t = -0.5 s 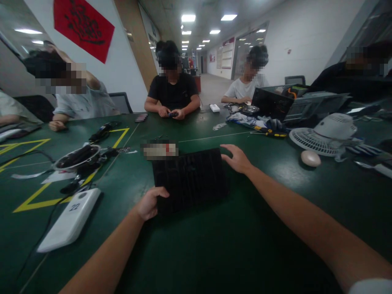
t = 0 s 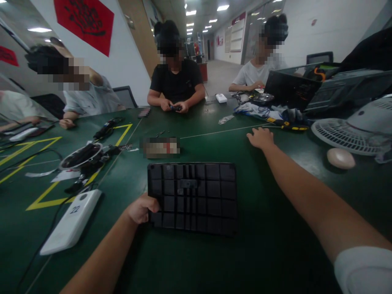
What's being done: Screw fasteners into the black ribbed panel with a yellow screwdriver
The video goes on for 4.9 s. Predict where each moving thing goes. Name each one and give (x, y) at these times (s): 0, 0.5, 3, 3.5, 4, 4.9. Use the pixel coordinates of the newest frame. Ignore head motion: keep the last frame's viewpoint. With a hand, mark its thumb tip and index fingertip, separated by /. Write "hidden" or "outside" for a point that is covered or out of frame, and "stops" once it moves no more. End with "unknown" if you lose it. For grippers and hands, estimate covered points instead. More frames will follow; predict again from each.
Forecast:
black ribbed panel: (192, 198) hidden (168, 210) (177, 207) (185, 204) (192, 211)
right hand: (246, 134)/(250, 130) (231, 149)/(230, 146) (197, 184)/(193, 170) unknown

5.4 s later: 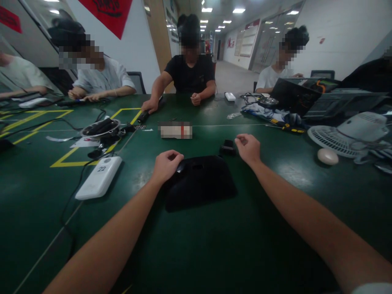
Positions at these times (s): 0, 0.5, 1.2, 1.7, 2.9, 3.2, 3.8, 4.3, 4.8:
black ribbed panel: (200, 182) (200, 182) (200, 182) (200, 182) (200, 182) (200, 182) (203, 179) (204, 151) (205, 156)
small black plastic bracket: (228, 149) (226, 147) (208, 154) (201, 160) (202, 162) (201, 160) (201, 156) (193, 148) hidden
left hand: (182, 155)/(182, 159) (181, 155)/(181, 158) (181, 154)/(181, 158) (181, 154)/(181, 158) (186, 140)/(184, 139) (216, 165)/(209, 159) (200, 157)/(201, 148) (187, 143)/(183, 142) (201, 152)/(199, 147)
right hand: (236, 139)/(235, 139) (223, 151)/(225, 147) (204, 150)/(208, 155) (192, 159)/(199, 161) (221, 145)/(219, 144) (231, 149)/(231, 148) (231, 149)/(231, 150) (213, 155)/(212, 152) (213, 155)/(215, 147)

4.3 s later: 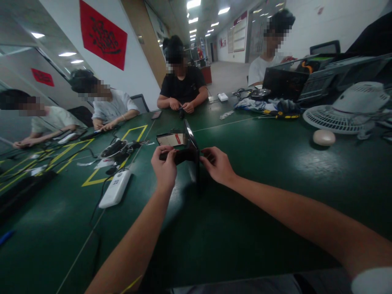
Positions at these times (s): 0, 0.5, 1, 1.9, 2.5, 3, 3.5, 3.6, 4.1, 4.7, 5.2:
black ribbed panel: (194, 155) (196, 159) (195, 160) (200, 160) (200, 159) (200, 157) (197, 158) (197, 159) (198, 159) (200, 157) (198, 153)
yellow and black screwdriver: (276, 117) (276, 117) (276, 117) (276, 117) (276, 117) (276, 117) (276, 117) (276, 117) (275, 118) (266, 127) (213, 120)
left hand: (175, 151)/(171, 150) (190, 156)/(190, 152) (174, 151)/(189, 155) (186, 155)/(185, 154) (186, 155)/(184, 154) (187, 156)/(184, 153) (186, 156)/(182, 153) (186, 156)/(181, 154) (185, 157)/(183, 154) (187, 154)/(184, 153) (185, 153)/(184, 151)
right hand: (200, 157)/(200, 154) (199, 158)/(203, 150) (197, 161)/(201, 148) (198, 149)/(197, 147) (200, 153)/(197, 151) (226, 123)/(229, 123) (272, 124)/(277, 117) (274, 122)/(282, 114) (272, 123)/(284, 114) (267, 131)/(269, 130) (224, 125)/(225, 121)

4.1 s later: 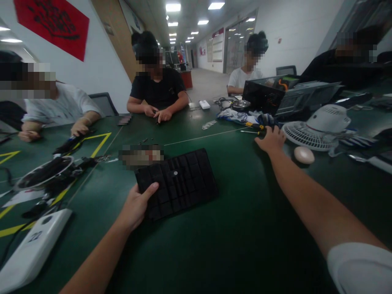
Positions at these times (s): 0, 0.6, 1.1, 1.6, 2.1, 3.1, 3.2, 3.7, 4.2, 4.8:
small silver screw: (175, 172) (178, 172) (174, 168) (175, 167) (168, 171) (164, 174) (164, 174) (167, 173) stops
yellow and black screwdriver: (258, 132) (251, 143) (196, 146) (191, 164) (187, 163) (178, 170) (177, 171) (181, 168) stops
right hand: (256, 137)/(266, 129) (252, 146)/(253, 145) (212, 150)/(212, 142) (203, 161)/(200, 160) (199, 161)/(195, 159) (191, 166)/(187, 167) (190, 166)/(185, 169) (199, 163)/(191, 163) (190, 162)/(190, 164) (197, 163)/(191, 162)

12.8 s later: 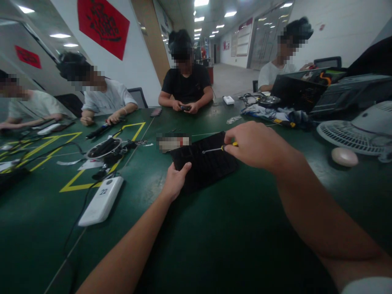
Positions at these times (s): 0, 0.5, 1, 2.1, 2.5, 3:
yellow and black screwdriver: (224, 148) (228, 146) (225, 143) (223, 145) (224, 145) (233, 142)
right hand: (228, 146)/(228, 147) (237, 147)/(232, 146) (236, 143)/(229, 143) (233, 143)/(225, 145) (234, 143)/(227, 145) (237, 143)/(237, 141)

